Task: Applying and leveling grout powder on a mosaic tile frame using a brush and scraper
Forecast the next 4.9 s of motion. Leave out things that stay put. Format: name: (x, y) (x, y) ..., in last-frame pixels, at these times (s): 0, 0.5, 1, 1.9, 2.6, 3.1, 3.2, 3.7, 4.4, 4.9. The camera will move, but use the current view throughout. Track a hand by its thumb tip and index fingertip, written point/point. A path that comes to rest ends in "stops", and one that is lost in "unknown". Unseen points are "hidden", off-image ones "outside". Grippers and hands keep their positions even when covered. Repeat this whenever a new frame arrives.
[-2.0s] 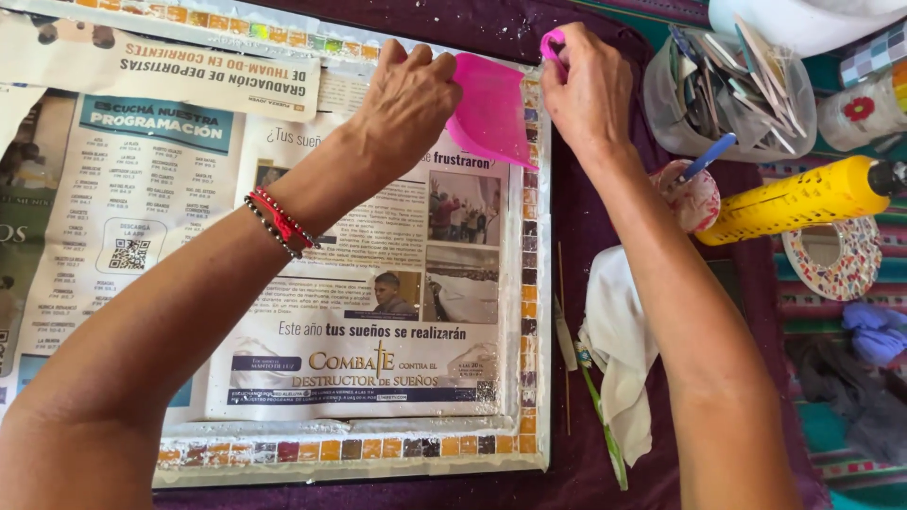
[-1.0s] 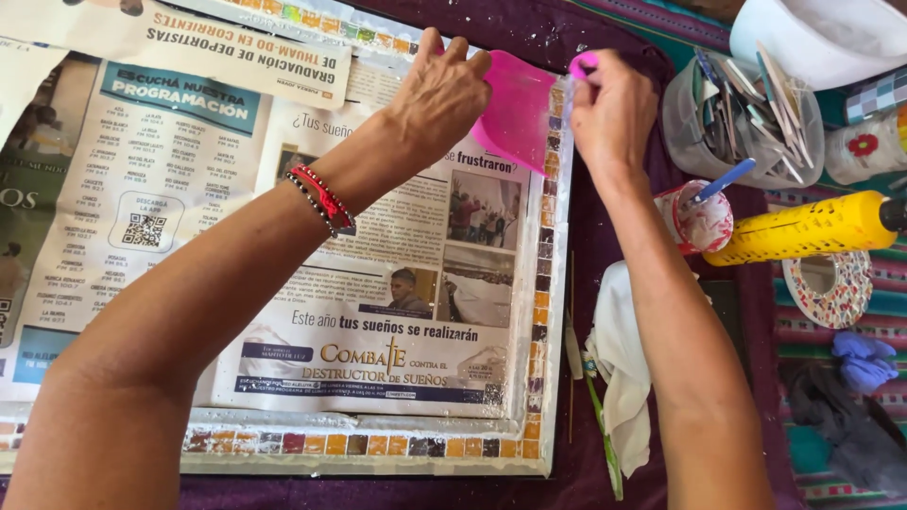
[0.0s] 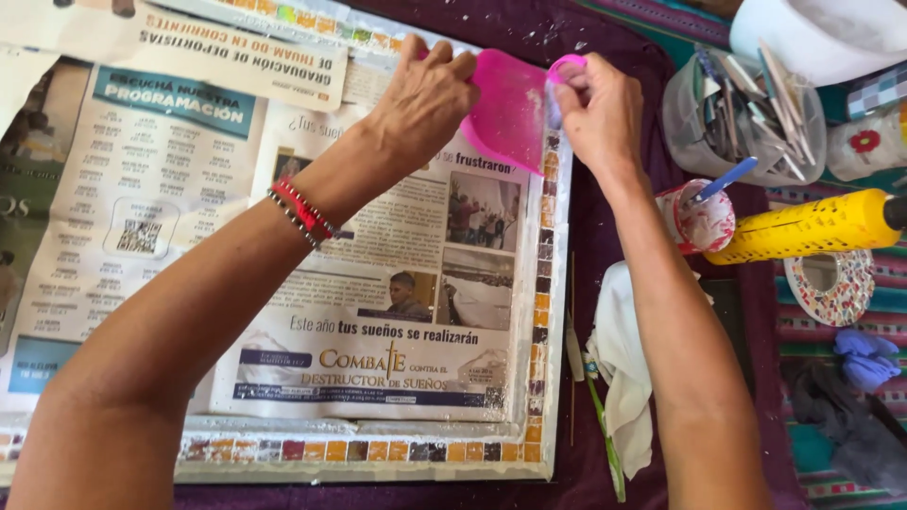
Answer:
pink plastic dustpan: (506, 109) (506, 120) (504, 125) (499, 144) (501, 147) (497, 173) (493, 187) (493, 227) (488, 313) (485, 366)
small pink brush with white bristles: (558, 79) (557, 107) (576, 114) (568, 141) (564, 151) (554, 183) (560, 186) (571, 228) (553, 336) (563, 399)
left hand: (439, 103)/(451, 111) (449, 117)/(460, 119) (443, 125)/(454, 128) (447, 150)/(454, 144) (454, 164)/(454, 152) (433, 172)/(445, 174) (428, 183)/(440, 193) (437, 236)/(443, 238) (426, 311)/(433, 322) (426, 368)/(435, 373)
right hand: (566, 78)/(563, 68) (564, 116)/(563, 105) (571, 127)/(563, 118) (566, 148)/(559, 137) (569, 159)/(565, 150) (560, 187)/(550, 175) (557, 194)/(551, 180) (567, 240)/(565, 226) (556, 341)/(552, 327) (558, 406)/(555, 389)

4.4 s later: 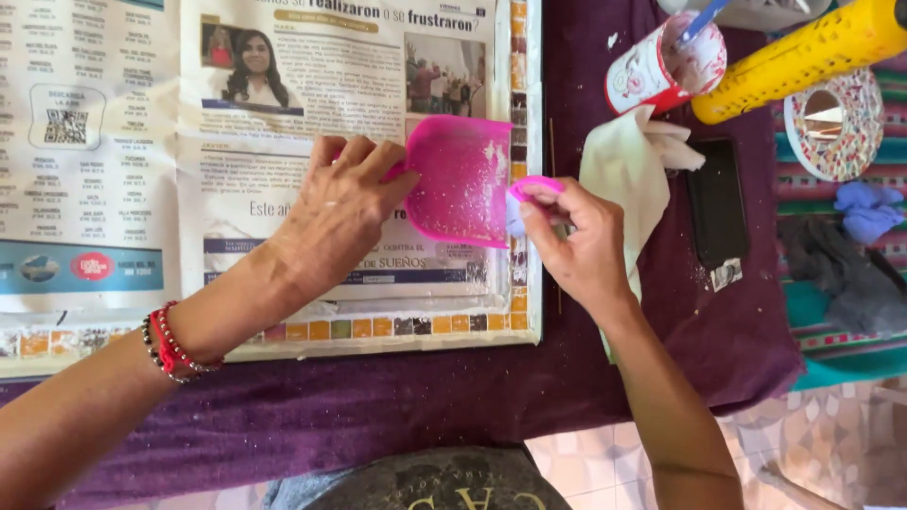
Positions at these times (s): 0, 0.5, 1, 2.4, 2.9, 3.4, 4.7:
pink plastic dustpan: (456, 180) (457, 232) (458, 267) hidden hidden (594, 101) (360, 238)
small pink brush with white bristles: (526, 194) (539, 251) (540, 294) (584, 314) (600, 301) (579, 292) (423, 233)
left hand: (391, 184)/(401, 197) (396, 240)/(407, 245) (395, 270)/(403, 279) unknown
right hand: (531, 200)/(524, 184) (535, 260)/(529, 241) (531, 309)/(529, 292) (580, 317)/(582, 315) (593, 309)/(599, 303) (571, 304)/(591, 290) (424, 239)/(419, 220)

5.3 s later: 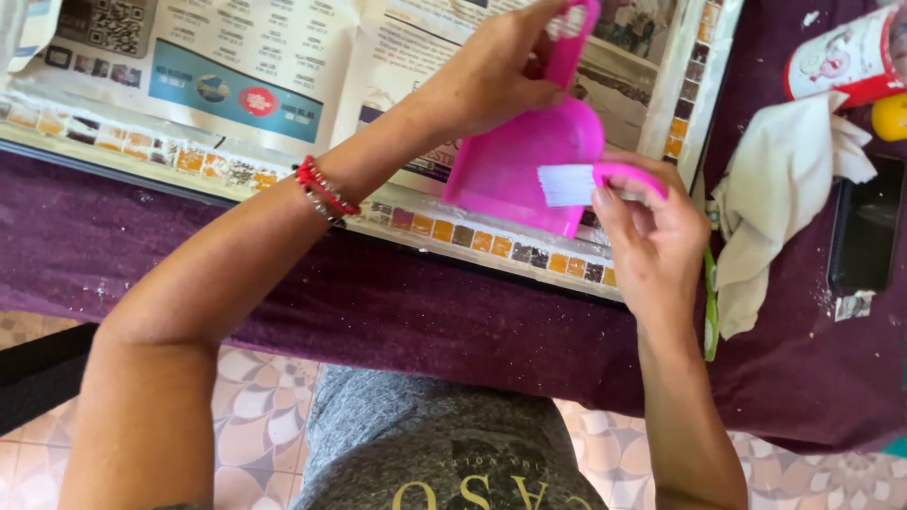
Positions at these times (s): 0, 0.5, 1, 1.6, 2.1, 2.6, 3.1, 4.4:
small pink brush with white bristles: (595, 178) (445, 267) (518, 246) (527, 232) (629, 266) (544, 257) (570, 235) (525, 237)
left hand: (552, 86)/(571, 29) (538, 81)/(561, 47) (514, 99)/(557, 51) stops
right hand: (595, 191)/(599, 167) (473, 267)/(455, 262) (510, 259)/(516, 240) (529, 241)/(526, 226) (638, 281)/(625, 257) (549, 262)/(548, 248) (562, 245)/(560, 228) (520, 234)/(509, 219)

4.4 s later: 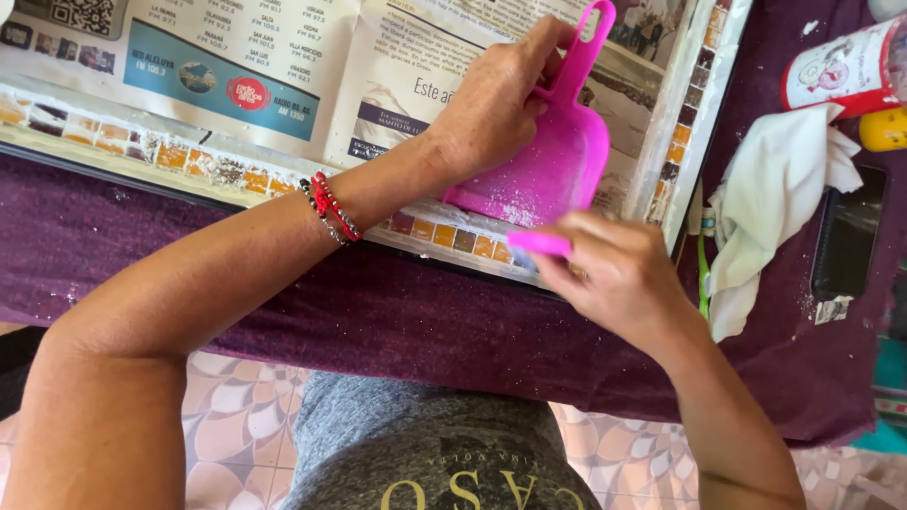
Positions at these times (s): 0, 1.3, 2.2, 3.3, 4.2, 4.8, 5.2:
small pink brush with white bristles: (533, 245) (730, 192) stops
green toothbrush: (703, 276) (731, 287) (532, 259) (663, 299) (684, 302) (651, 278) (706, 291)
left hand: (527, 99)/(572, 52) (541, 101)/(578, 48) (527, 101)/(577, 49) (529, 103)/(582, 42) (536, 111)/(593, 54) (537, 112)/(598, 53) (537, 107)/(600, 44)
right hand: (530, 244)/(521, 230) (716, 321)/(739, 282) (570, 270)/(552, 249) (690, 328)/(674, 297) (712, 328)/(693, 300) (656, 288)/(638, 266) (702, 308)/(702, 285)

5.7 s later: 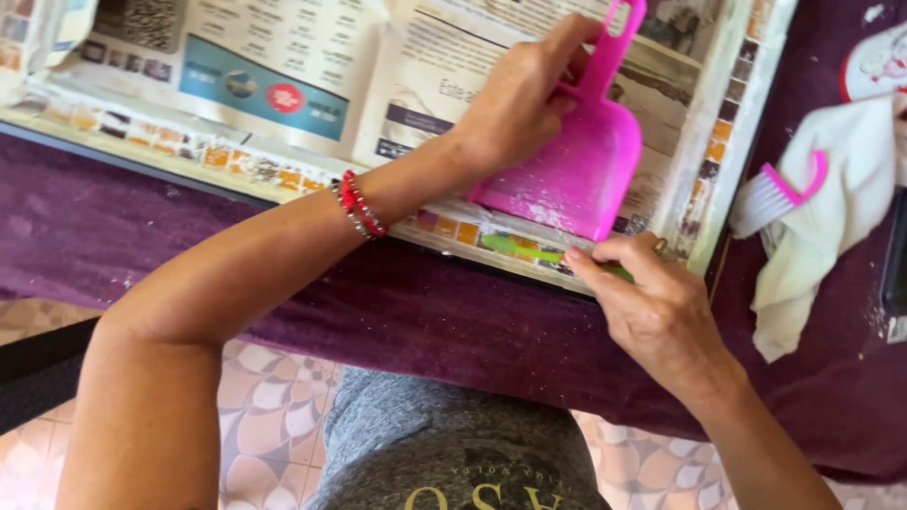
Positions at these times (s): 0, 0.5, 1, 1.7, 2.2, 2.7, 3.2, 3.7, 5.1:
pink plastic dustpan: (570, 163) (513, 148) (500, 137) (501, 137) (501, 149) (500, 142) (501, 142) (503, 144) (512, 144)
green toothbrush: (547, 256) (553, 266) (441, 224) (424, 221) (584, 289) (434, 223) (567, 271) (437, 234) (603, 288)
left hand: (558, 88)/(602, 47) (494, 76)/(539, 30) (484, 76)/(524, 17) (484, 67)/(523, 18) (484, 82)/(518, 29) (478, 76)/(521, 21) (483, 73)/(521, 20) (485, 74)/(524, 20) (501, 79)/(540, 31)
right hand: (591, 264)/(570, 247) (592, 277)/(572, 259) (481, 238)/(459, 220) (474, 235)/(446, 223) (618, 309)/(595, 287) (476, 234)/(449, 216) (599, 297)/(577, 271) (475, 251)/(456, 225) (648, 305)/(622, 284)

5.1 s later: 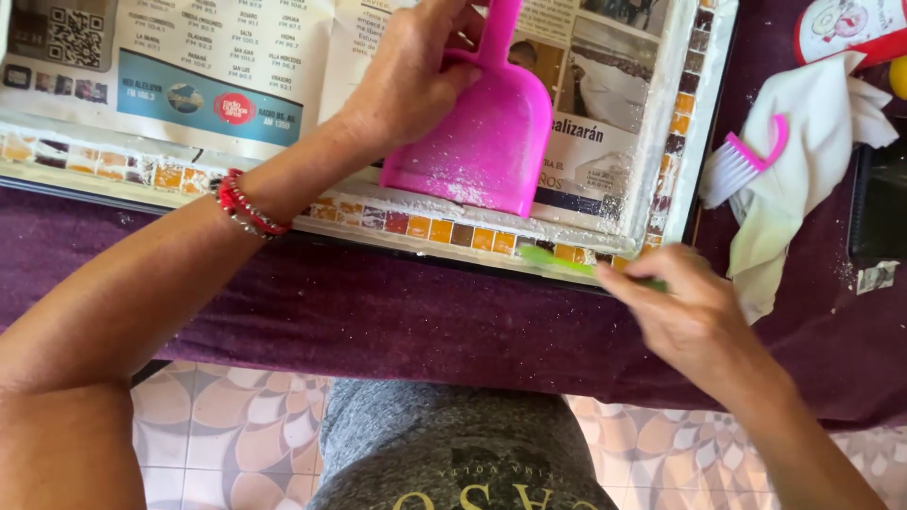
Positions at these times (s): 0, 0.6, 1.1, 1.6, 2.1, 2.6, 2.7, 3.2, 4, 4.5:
pink plastic dustpan: (479, 133) (507, 145) (504, 137) stops
green toothbrush: (584, 269) (603, 267) (417, 225) (454, 233) (453, 232) (412, 231) (462, 242) (364, 207) (352, 216) (314, 211)
left hand: (461, 67)/(494, 14) (490, 89)/(528, 9) (340, 188)/(349, 160) (285, 259)/(306, 224) (283, 248)/(303, 222) (281, 251)/(302, 227) (282, 248)/(302, 228) (276, 246)/(301, 228) (280, 260)/(294, 230) (277, 266)/(293, 242)
right hand: (630, 281)/(602, 264) (643, 289)/(622, 269) (461, 229)/(435, 217) (498, 248)/(466, 229) (495, 248)/(458, 228) (469, 245)/(426, 223) (507, 258)/(469, 235) (423, 212)/(383, 197) (422, 226)/(367, 209) (376, 214)/(328, 203)

